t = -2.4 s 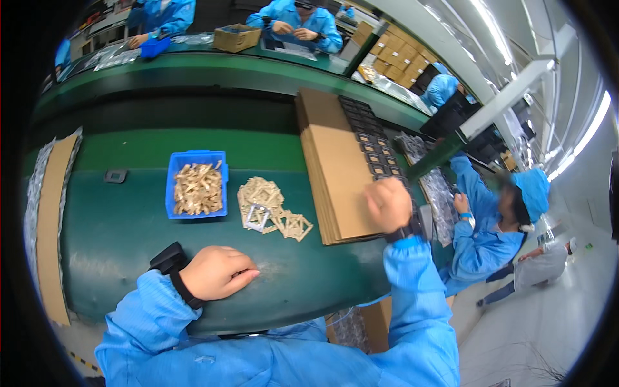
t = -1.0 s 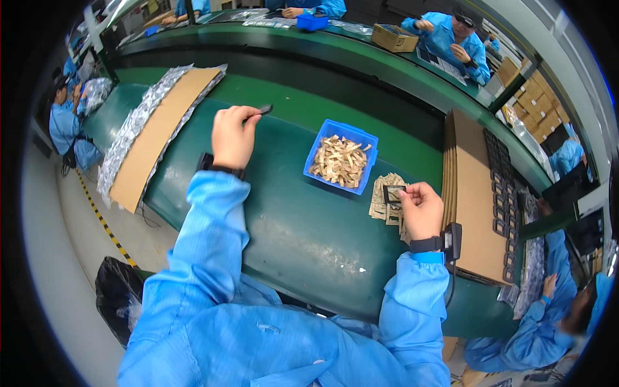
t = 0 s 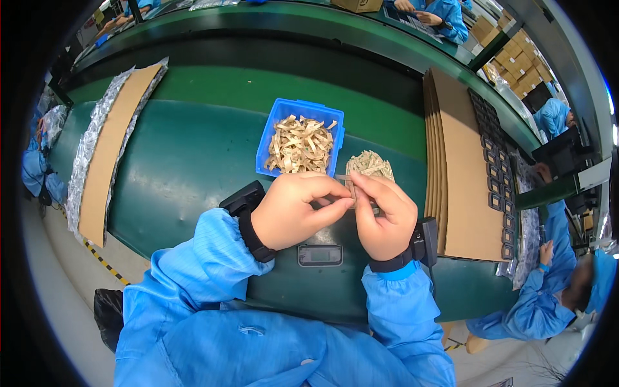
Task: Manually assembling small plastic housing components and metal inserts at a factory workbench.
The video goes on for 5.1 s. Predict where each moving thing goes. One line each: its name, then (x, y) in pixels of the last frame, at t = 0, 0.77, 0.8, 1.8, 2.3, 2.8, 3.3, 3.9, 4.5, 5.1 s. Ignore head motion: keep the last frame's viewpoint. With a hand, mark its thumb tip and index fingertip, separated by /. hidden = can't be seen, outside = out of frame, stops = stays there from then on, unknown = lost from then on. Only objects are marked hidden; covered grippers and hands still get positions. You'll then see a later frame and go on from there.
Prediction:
black adhesive frame gasket: (352, 190) (343, 176) (343, 173) (340, 180) (378, 173) (348, 192) (341, 196) (341, 201) (347, 196) (352, 190)
left hand: (343, 206)/(345, 198) (336, 193)/(334, 191) (334, 192)/(332, 191) (323, 183)/(320, 179) (289, 145)/(294, 135) (333, 184)/(338, 166) (320, 186)/(323, 177) (324, 195)/(329, 184) (288, 139)/(292, 130) (335, 217)/(349, 197)
right hand: (358, 192)/(352, 180) (349, 196)/(350, 184) (347, 196)/(348, 183) (353, 194)/(354, 183) (373, 179)/(373, 179) (344, 200)/(352, 191) (336, 195)/(336, 184) (334, 197)/(334, 193) (359, 189)/(352, 187) (361, 187)/(357, 186)

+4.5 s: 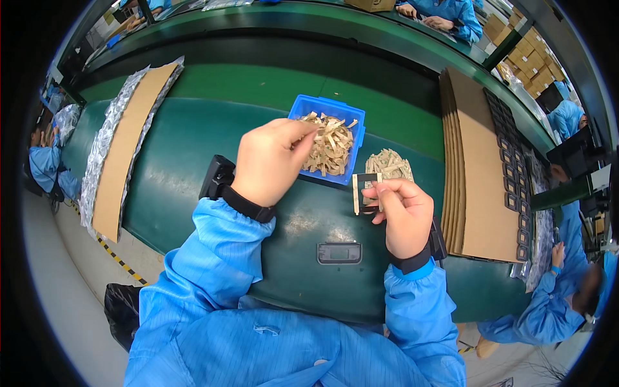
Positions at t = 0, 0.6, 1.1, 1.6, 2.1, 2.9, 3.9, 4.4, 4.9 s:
black adhesive frame gasket: (368, 193) (373, 188) (359, 177) (361, 179) (351, 257) (340, 253) (336, 251) stops
left hand: (309, 136)/(313, 128) (355, 214)/(370, 195) (346, 177)/(346, 168) (350, 187)/(351, 166) (331, 275)/(338, 235) (318, 272)/(327, 250) (315, 268)/(327, 257) (316, 267)/(327, 259) (315, 266)/(322, 257)
right hand: (379, 187)/(372, 186) (382, 185)/(377, 184) (377, 182)/(376, 172) (372, 189)/(376, 183) (371, 262)/(373, 263) (352, 256)/(353, 259) (348, 251)/(352, 258) (348, 250)/(354, 257) (343, 245)/(352, 246)

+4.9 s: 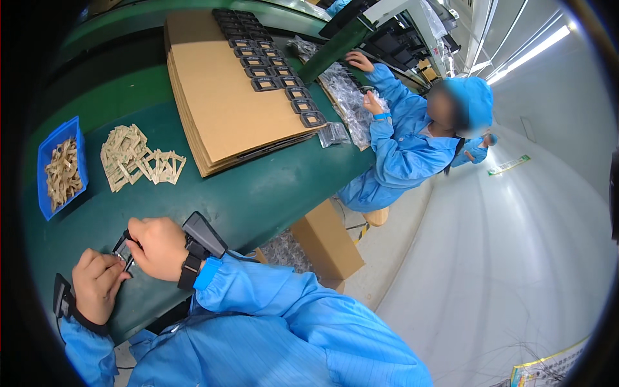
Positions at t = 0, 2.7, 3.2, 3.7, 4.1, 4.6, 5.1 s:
black plastic housing: (124, 252) (131, 247) (132, 247) (131, 246) (136, 241) (140, 242) (134, 242)
black adhesive frame gasket: (124, 252) (130, 245) (131, 246) (130, 244) (136, 239) stops
left hand: (127, 278)/(120, 266) (128, 279)/(120, 264) (128, 279)/(120, 264) (129, 277)/(121, 262) (120, 220)/(118, 209) (134, 222)/(136, 212) (129, 218)/(129, 215)
right hand: (131, 242)/(137, 236) (261, 175)/(253, 155) (264, 165)/(259, 145) (233, 197)/(221, 182) (155, 211)/(158, 212) (158, 224)/(157, 218) (144, 223)/(150, 219)

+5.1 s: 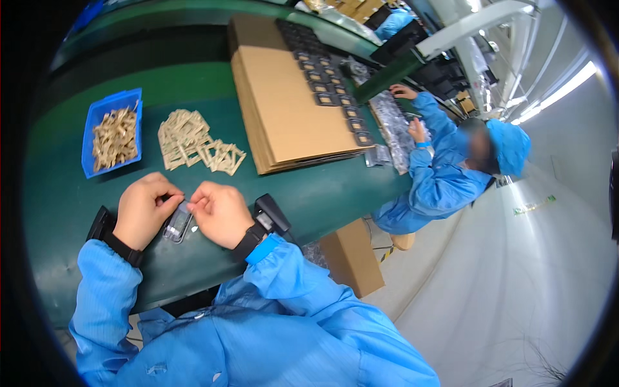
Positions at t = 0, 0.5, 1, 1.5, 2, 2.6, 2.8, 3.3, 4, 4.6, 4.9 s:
black plastic housing: (178, 222) (178, 221) (172, 226) (130, 149) (131, 151) (132, 153) (131, 156) (130, 160) (148, 184) (157, 138) (154, 155)
left hand: (176, 199)/(176, 196) (171, 204)/(172, 199) (163, 203)/(164, 201) (112, 135)/(119, 133) (116, 152)/(113, 151) (120, 152)/(121, 147) (122, 153)/(125, 150) (121, 155)/(127, 150) (123, 160)/(121, 159) (96, 145)/(98, 135) (145, 159)/(146, 128)
right hand: (190, 207)/(197, 204) (188, 206)/(191, 201) (174, 200)/(164, 195) (144, 139)/(141, 132) (143, 163)/(144, 157) (139, 191)/(139, 171) (138, 197)/(136, 175) (138, 200)/(138, 181) (141, 199)/(136, 180) (177, 137)/(173, 128) (169, 148)/(162, 147)

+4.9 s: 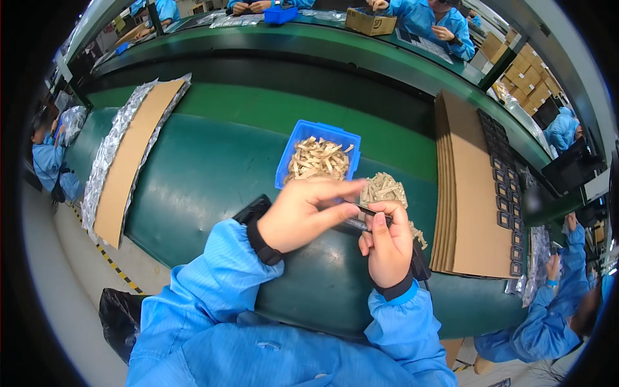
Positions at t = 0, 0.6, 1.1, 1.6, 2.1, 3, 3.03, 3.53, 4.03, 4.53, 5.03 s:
black plastic housing: (366, 216) (375, 227) (365, 227) (362, 220) (361, 211) (363, 200) (360, 200) (359, 200) (350, 201) (344, 205) (344, 204)
left hand: (351, 209)/(364, 183) (356, 231)/(369, 213) (350, 221)/(356, 214) (350, 212)/(335, 220) (347, 202)/(346, 192) (348, 220)/(352, 212) (347, 220)/(352, 212) (347, 212)/(351, 205) (338, 209)/(355, 191) (330, 211)/(340, 204) (323, 214)/(331, 206)
right hand: (378, 213)/(370, 206) (374, 229)/(375, 222) (394, 208)/(380, 210) (350, 232)/(350, 198) (373, 213)/(372, 196) (355, 228)/(363, 199) (354, 229)/(362, 199) (353, 228)/(365, 196) (342, 227)/(356, 195) (334, 228)/(345, 195) (332, 233)/(349, 199)

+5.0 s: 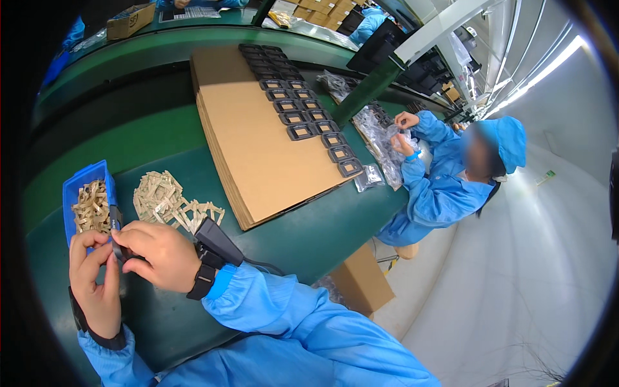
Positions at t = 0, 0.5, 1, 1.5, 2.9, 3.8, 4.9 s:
black plastic housing: (118, 237) (112, 240) (107, 239) (147, 221) (147, 253) (235, 252) (331, 146)
left hand: (110, 259)/(108, 249) (108, 261)/(104, 256) (93, 253)/(91, 249) (79, 218)/(78, 209) (141, 247)/(130, 259) (187, 286)/(181, 288) (177, 282)/(169, 287)
right hand: (131, 268)/(116, 231) (131, 270)/(114, 240) (128, 264)/(111, 239) (150, 217)/(146, 204) (146, 233)/(140, 232) (257, 262)/(251, 258) (327, 152)/(319, 151)

